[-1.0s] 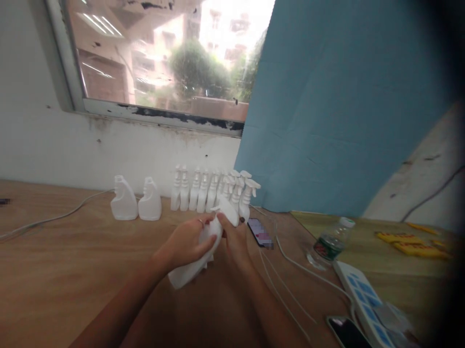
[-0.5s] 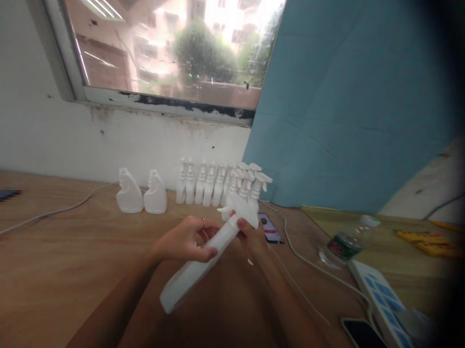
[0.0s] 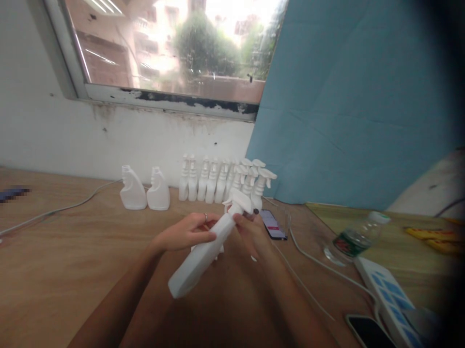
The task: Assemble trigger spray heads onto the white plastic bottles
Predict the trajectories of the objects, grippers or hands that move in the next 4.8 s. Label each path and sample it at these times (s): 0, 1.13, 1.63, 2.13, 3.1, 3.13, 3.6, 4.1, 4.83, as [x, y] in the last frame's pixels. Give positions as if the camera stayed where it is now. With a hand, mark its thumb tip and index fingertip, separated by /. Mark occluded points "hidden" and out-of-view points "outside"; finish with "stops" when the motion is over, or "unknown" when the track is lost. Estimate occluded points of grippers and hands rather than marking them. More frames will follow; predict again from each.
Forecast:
white plastic bottle: [200, 260] [130, 203] [126, 202] [127, 200] stops
white trigger spray head: [240, 201] hidden [275, 225] [284, 222] [212, 262] [212, 261] [197, 236] [195, 239] [196, 244]
small screwdriver: hidden hidden hidden hidden [238, 289] [238, 289] [243, 276] [234, 255] [223, 269]
left hand: [218, 237]/[230, 223] [131, 191]/[119, 185] [131, 191]/[113, 186] [131, 188]/[108, 181] [210, 269]/[217, 249] [211, 270]/[217, 251] [196, 244]/[194, 227] [194, 233]/[196, 237] [200, 235]/[195, 243]

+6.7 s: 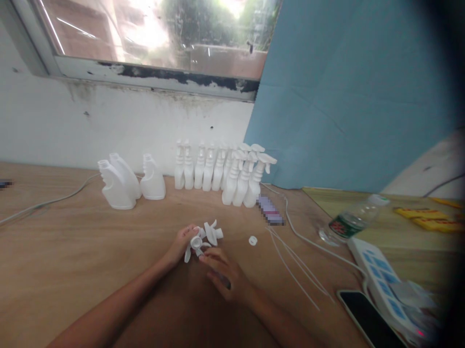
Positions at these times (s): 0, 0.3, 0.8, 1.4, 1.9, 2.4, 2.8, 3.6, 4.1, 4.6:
white trigger spray head: [197, 240] [197, 239] [182, 223] [183, 227] [183, 228] [183, 229] [183, 230] [182, 235] [183, 235] [178, 243]
small screwdriver: [217, 275] [217, 278] [249, 252] [274, 250] [269, 244] [261, 249] [261, 249] [260, 249] [259, 249] [257, 246]
small white ring gasket: hidden hidden [233, 223] [247, 236] stops
white trigger spray head: [188, 253] [188, 253] [188, 253] [188, 253] [199, 241] [196, 237] stops
right hand: [211, 276]/[201, 258] [212, 276]/[197, 264] [244, 251]/[234, 240] [264, 241]/[259, 249] [260, 238]/[257, 248] [253, 242]/[247, 249] [252, 241]/[247, 248] [251, 241]/[245, 248] [250, 241]/[244, 247] [250, 238]/[243, 239]

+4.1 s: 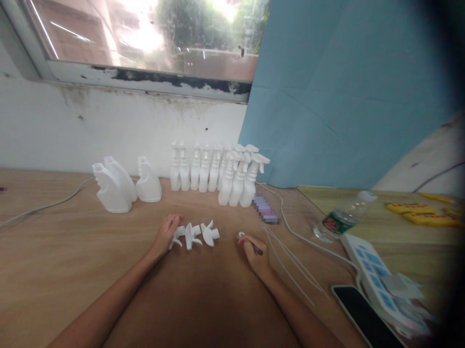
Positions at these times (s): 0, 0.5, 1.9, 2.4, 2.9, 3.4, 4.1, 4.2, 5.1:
white plastic bottle: [225, 189] [225, 189] [198, 241] [197, 239] [202, 243] [204, 251] [163, 214] [158, 201] [146, 192]
white trigger spray head: [233, 157] [233, 157] [224, 180] [230, 184] [227, 185] [230, 188] [337, 162] [329, 166] [262, 216]
small screwdriver: [254, 247] [252, 245] [237, 196] [245, 201] [239, 200] [242, 201] [304, 166] [300, 166] [270, 224]
left hand: [178, 217]/[183, 218] [198, 209]/[198, 203] [226, 222]/[220, 196] [226, 222]/[225, 201] [226, 226]/[228, 210] [221, 225]/[226, 210] [167, 197]/[170, 178] [156, 183]/[149, 169] [151, 178]/[131, 166]
right hand: [246, 240]/[240, 246] [245, 237]/[239, 239] [222, 191]/[223, 187] [225, 194]/[228, 193] [225, 200]/[223, 190] [223, 199]/[223, 189] [338, 176]/[307, 169] [331, 178]/[308, 177] [263, 220]/[266, 215]

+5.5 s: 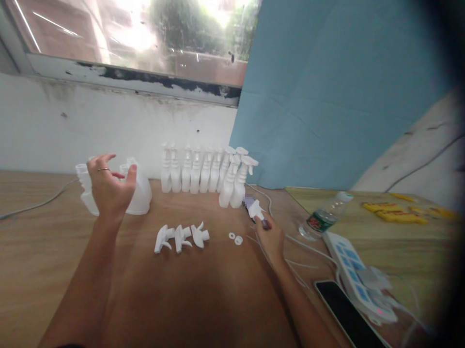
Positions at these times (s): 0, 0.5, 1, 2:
white trigger spray head: [255, 210] [233, 223] [188, 242] [188, 248]
small screwdriver: [264, 222] [247, 238] [218, 257] [218, 280]
left hand: [135, 168]/[116, 153] [201, 210]/[200, 205] [185, 236]/[191, 233] [196, 243]/[194, 238]
right hand: [258, 217]/[261, 211] [240, 233]/[239, 220] [215, 260]/[210, 245] [212, 278]/[201, 273]

